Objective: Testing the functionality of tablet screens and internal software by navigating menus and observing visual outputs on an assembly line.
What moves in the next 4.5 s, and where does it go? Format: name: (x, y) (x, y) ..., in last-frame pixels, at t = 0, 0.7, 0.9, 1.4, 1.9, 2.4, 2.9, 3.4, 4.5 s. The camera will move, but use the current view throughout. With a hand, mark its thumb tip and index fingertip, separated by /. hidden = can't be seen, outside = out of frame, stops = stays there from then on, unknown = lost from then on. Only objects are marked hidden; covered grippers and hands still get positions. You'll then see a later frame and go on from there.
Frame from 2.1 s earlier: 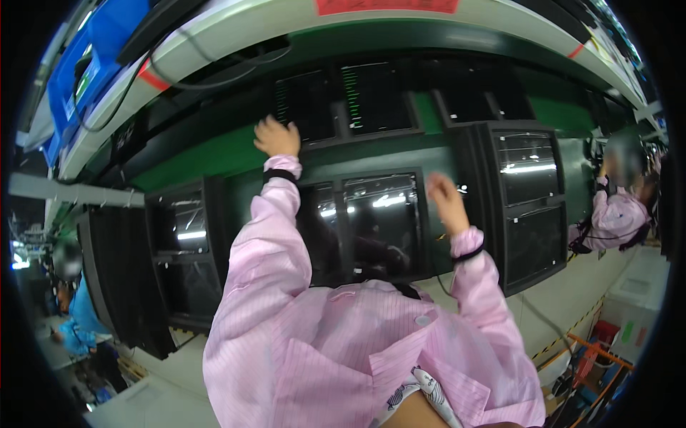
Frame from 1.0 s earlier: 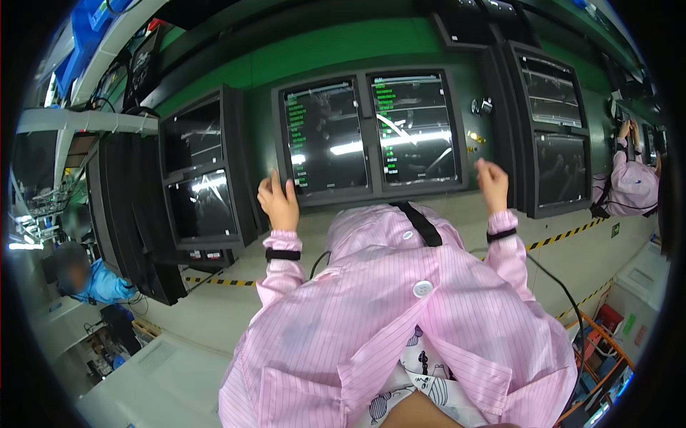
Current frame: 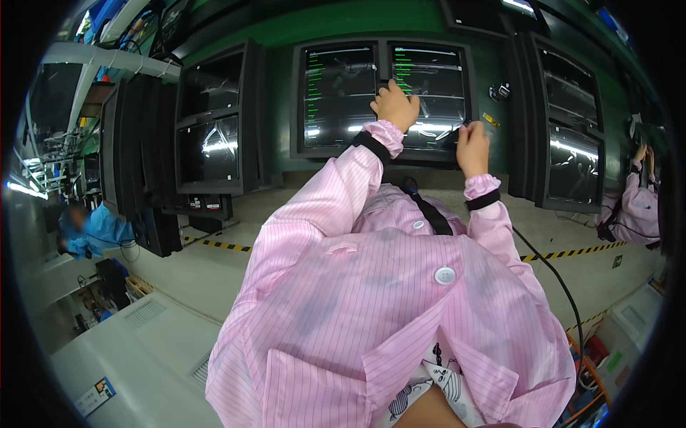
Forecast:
black tablet with green menu: (428, 98) (430, 121) stops
small yellow test plug: (464, 127) (465, 176) (464, 191) (457, 200) (457, 190) (456, 190) (458, 189) (457, 193) (456, 194)
left hand: (413, 98)/(389, 82) (427, 162)/(433, 134) (445, 185)/(457, 170) (452, 181)/(460, 160) (444, 180)/(456, 155) stops
right hand: (460, 127)/(467, 129) (480, 183)/(479, 183) (470, 194)/(465, 193) (456, 194)/(451, 194) (456, 186)/(450, 186) (454, 185)/(450, 188) (455, 186)/(451, 190) (454, 185)/(448, 185) (452, 187)/(447, 185)

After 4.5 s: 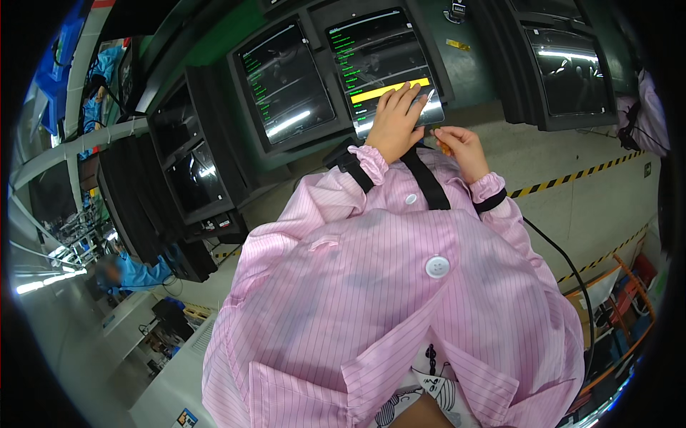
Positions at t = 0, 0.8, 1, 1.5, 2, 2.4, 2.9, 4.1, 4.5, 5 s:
small yellow test plug: (441, 141) (440, 137) (439, 135) (438, 134) (439, 133) (440, 139) (439, 134) (449, 155) (311, 114) (303, 65)
right hand: (438, 132)/(432, 132) (439, 131)/(435, 129) (441, 130)/(435, 128) (441, 130)/(435, 127) (441, 130)/(435, 127) (440, 132)/(435, 131) (439, 129)/(434, 129) (440, 142)/(438, 144) (327, 109)/(331, 105) (324, 55)/(324, 58)

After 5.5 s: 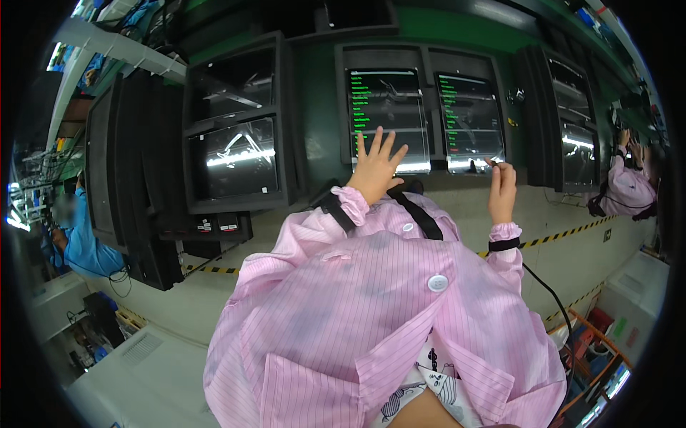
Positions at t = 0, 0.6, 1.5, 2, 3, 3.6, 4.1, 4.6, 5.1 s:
small yellow test plug: (492, 164) (465, 173) (423, 186) stops
small yellow test plug: (512, 122) (512, 122) (512, 122) (512, 122) (505, 126) (489, 185) stops
left hand: (400, 178)/(408, 145) (237, 40)/outside (412, 89)/(422, 32) (416, 180)/(422, 152) (413, 177)/(423, 149) (477, 175)/(490, 154) unknown
right hand: (498, 167)/(496, 164) (488, 171)/(489, 171) (426, 179)/(421, 180) (430, 179)/(427, 172) (505, 128)/(510, 127) (489, 183)/(488, 185) (491, 180)/(488, 182) stops

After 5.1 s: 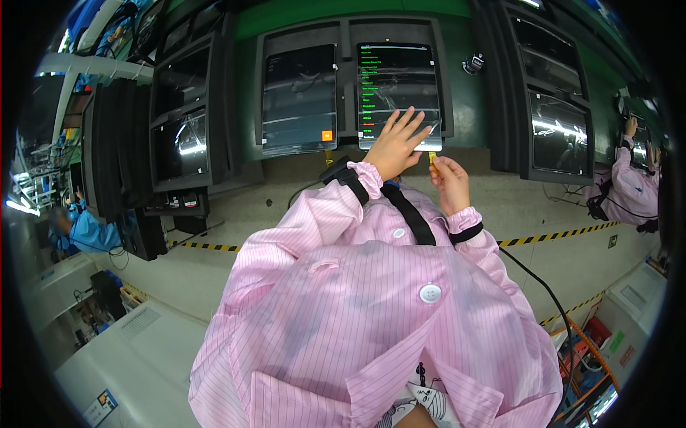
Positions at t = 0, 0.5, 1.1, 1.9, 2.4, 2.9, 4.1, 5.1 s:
black tablet with green menu: (399, 95) (399, 95) (403, 90) (425, 67) (424, 66) (425, 66) (393, 95) (393, 91)
small yellow test plug: (433, 162) (431, 164) (453, 167) (457, 166) (456, 166) (456, 168) (428, 164) (471, 99)
right hand: (436, 159)/(433, 160) (435, 159)/(431, 160) (456, 164)/(453, 165) (460, 163)/(458, 165) (458, 163)/(457, 165) (458, 164)/(457, 166) (431, 158)/(428, 159) (471, 111)/(473, 108)

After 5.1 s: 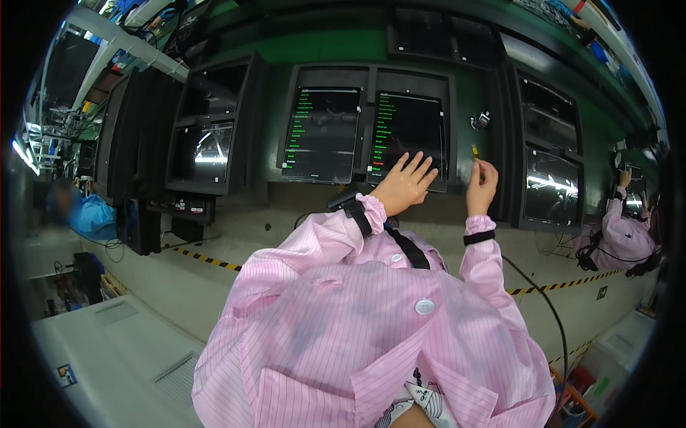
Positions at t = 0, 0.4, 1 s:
black tablet with green menu: (408, 138) (414, 131) (600, 197)
left hand: (422, 192)/(435, 170) (432, 201)/(441, 147) (392, 153)/(398, 128)
right hand: (475, 163)/(476, 161) (447, 159)/(436, 154) (602, 249)/(600, 235)

